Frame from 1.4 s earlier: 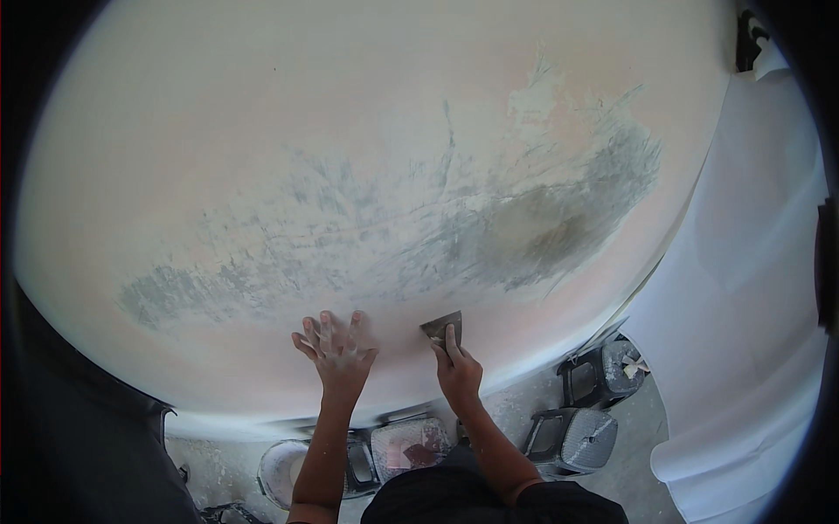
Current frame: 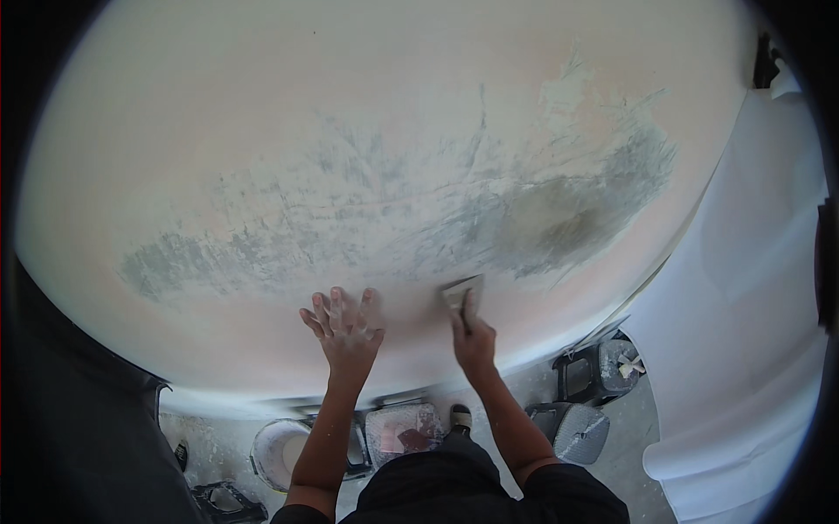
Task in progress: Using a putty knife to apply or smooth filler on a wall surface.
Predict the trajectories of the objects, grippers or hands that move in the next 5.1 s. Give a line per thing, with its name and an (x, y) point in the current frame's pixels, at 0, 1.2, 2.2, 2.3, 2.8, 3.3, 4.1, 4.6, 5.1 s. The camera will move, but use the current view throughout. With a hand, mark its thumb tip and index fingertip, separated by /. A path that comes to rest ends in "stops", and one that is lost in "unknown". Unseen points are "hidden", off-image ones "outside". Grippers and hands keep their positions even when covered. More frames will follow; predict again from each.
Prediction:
metal putty knife: (463, 297) (433, 314) (422, 325) (450, 306) (423, 320) (421, 317) (416, 324) (486, 297) (400, 327)
right hand: (438, 322)/(451, 296) (428, 343)/(433, 311) (427, 345)/(429, 314) (436, 338)/(445, 306) (425, 343)/(431, 310) (423, 342)/(433, 309) (429, 337)/(442, 309) (459, 318)/(478, 295) (414, 341)/(420, 311)

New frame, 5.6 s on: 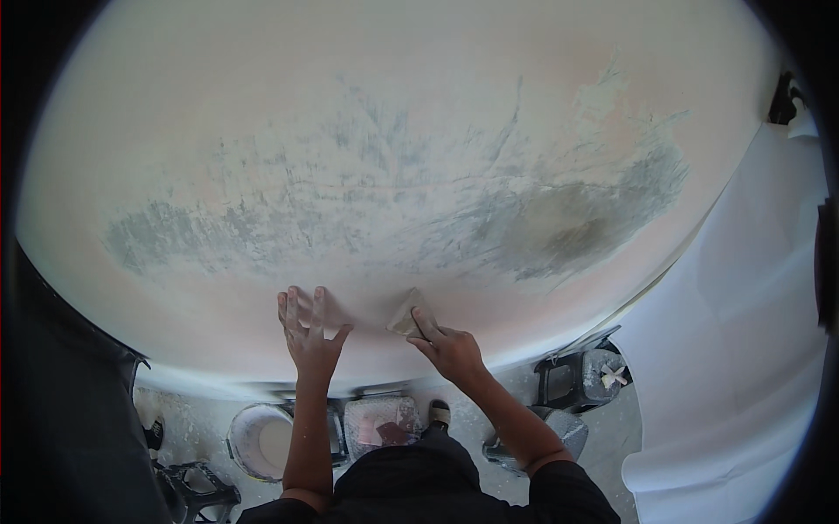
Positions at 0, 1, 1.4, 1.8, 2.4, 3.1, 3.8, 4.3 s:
metal putty knife: (413, 316) (463, 290) (443, 294) (432, 315) (434, 311) (454, 295) (420, 311) (433, 304)
right hand: (421, 337)/(427, 302) (447, 318)/(460, 288) (427, 312)/(442, 291) (419, 330)/(430, 309) (421, 330)/(434, 307) (436, 325)/(451, 293) (426, 334)/(437, 295) (425, 335)/(437, 296)

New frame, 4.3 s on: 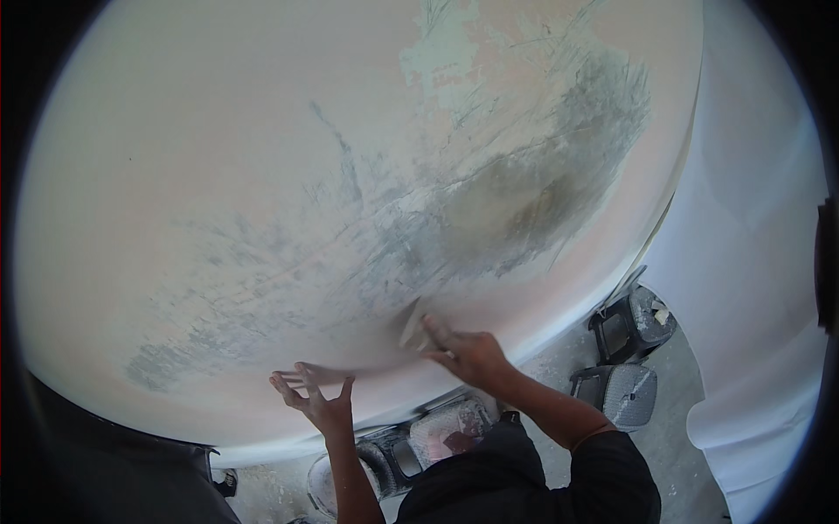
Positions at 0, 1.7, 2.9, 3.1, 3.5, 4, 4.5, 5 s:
metal putty knife: (422, 329) (418, 342) (445, 314) (434, 324) (424, 332) (426, 328) (439, 315) (415, 347)
right hand: (426, 361)/(423, 321) (436, 358)/(432, 318) (442, 348)/(440, 307) (437, 356)/(432, 314) (432, 358)/(427, 316) (439, 350)/(435, 306) (441, 346)/(439, 304) (429, 374)/(418, 334)

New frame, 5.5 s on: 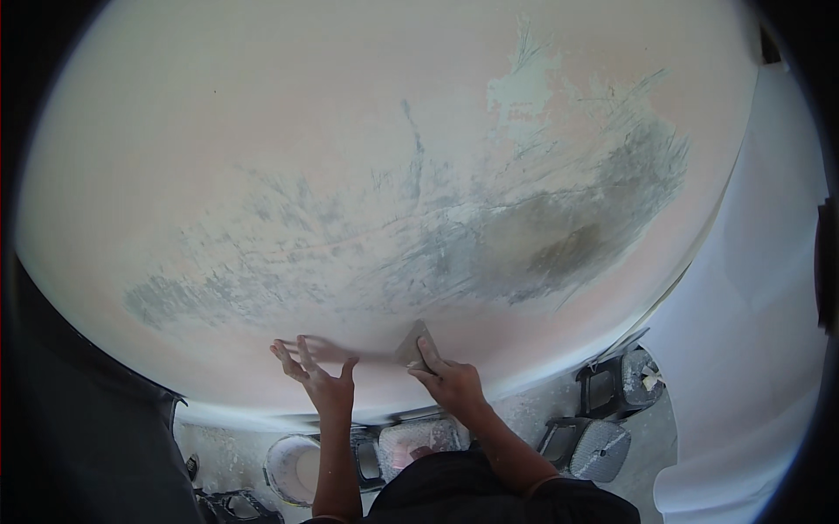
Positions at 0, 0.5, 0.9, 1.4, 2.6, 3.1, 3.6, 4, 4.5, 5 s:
metal putty knife: (419, 348) (459, 326) (425, 342) (429, 340) (443, 334) (453, 325) (426, 343) (437, 332) (457, 324) (442, 334)
right hand: (420, 368)/(430, 331) (433, 357)/(452, 320) (411, 371)/(424, 333) (423, 367)/(434, 329) (433, 361)/(444, 324) (438, 354)/(454, 317) (427, 365)/(439, 327) (428, 362)/(438, 323) (437, 355)/(451, 318) (437, 361)/(446, 323)

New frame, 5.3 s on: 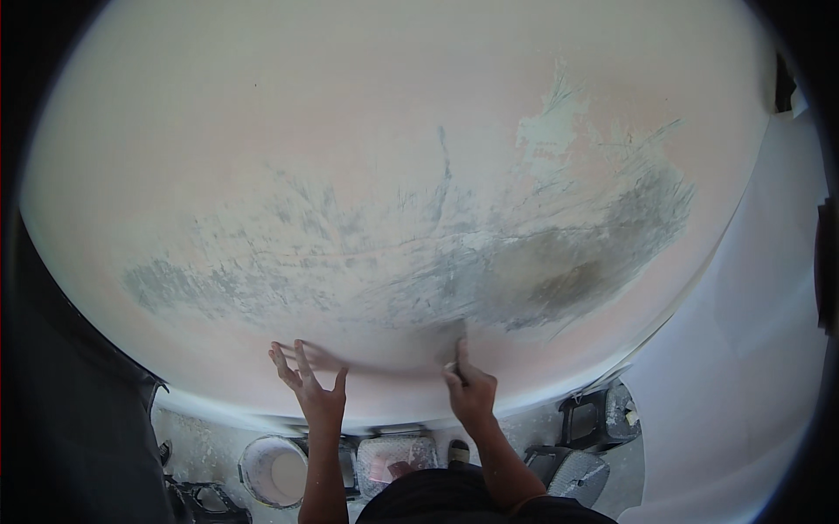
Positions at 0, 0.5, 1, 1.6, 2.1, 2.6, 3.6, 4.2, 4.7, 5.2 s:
metal putty knife: (454, 346) (439, 362) (465, 353) (451, 358) (447, 347) (449, 352) (445, 346) (446, 347) (446, 352) (438, 347)

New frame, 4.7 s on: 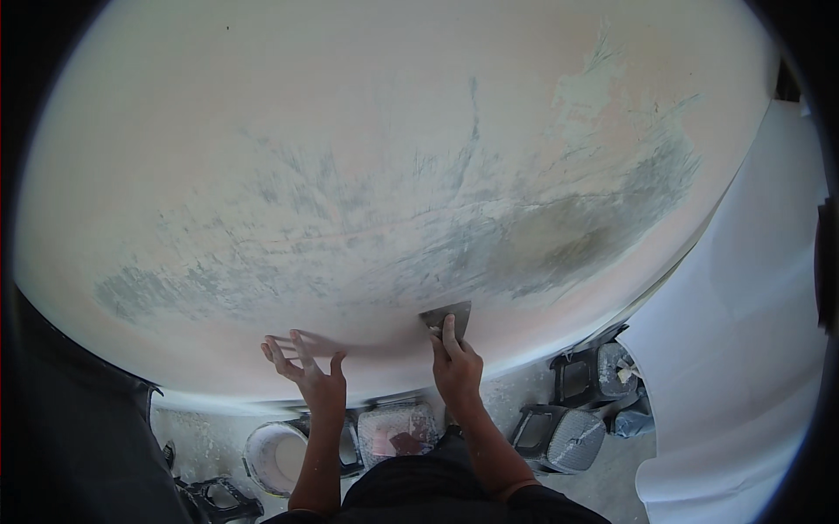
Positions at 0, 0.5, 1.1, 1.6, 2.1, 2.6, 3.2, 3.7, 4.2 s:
metal putty knife: (447, 322) (438, 318) (503, 337) (426, 344) (496, 331) (499, 328) (514, 321) (427, 342) (482, 323)
right hand: (434, 341)/(445, 315) (428, 339)/(439, 313) (487, 354)/(516, 330) (430, 366)/(447, 332) (497, 343)/(516, 319) (483, 346)/(506, 319) (487, 338)/(510, 316) (434, 354)/(458, 325) (452, 342)/(476, 319)

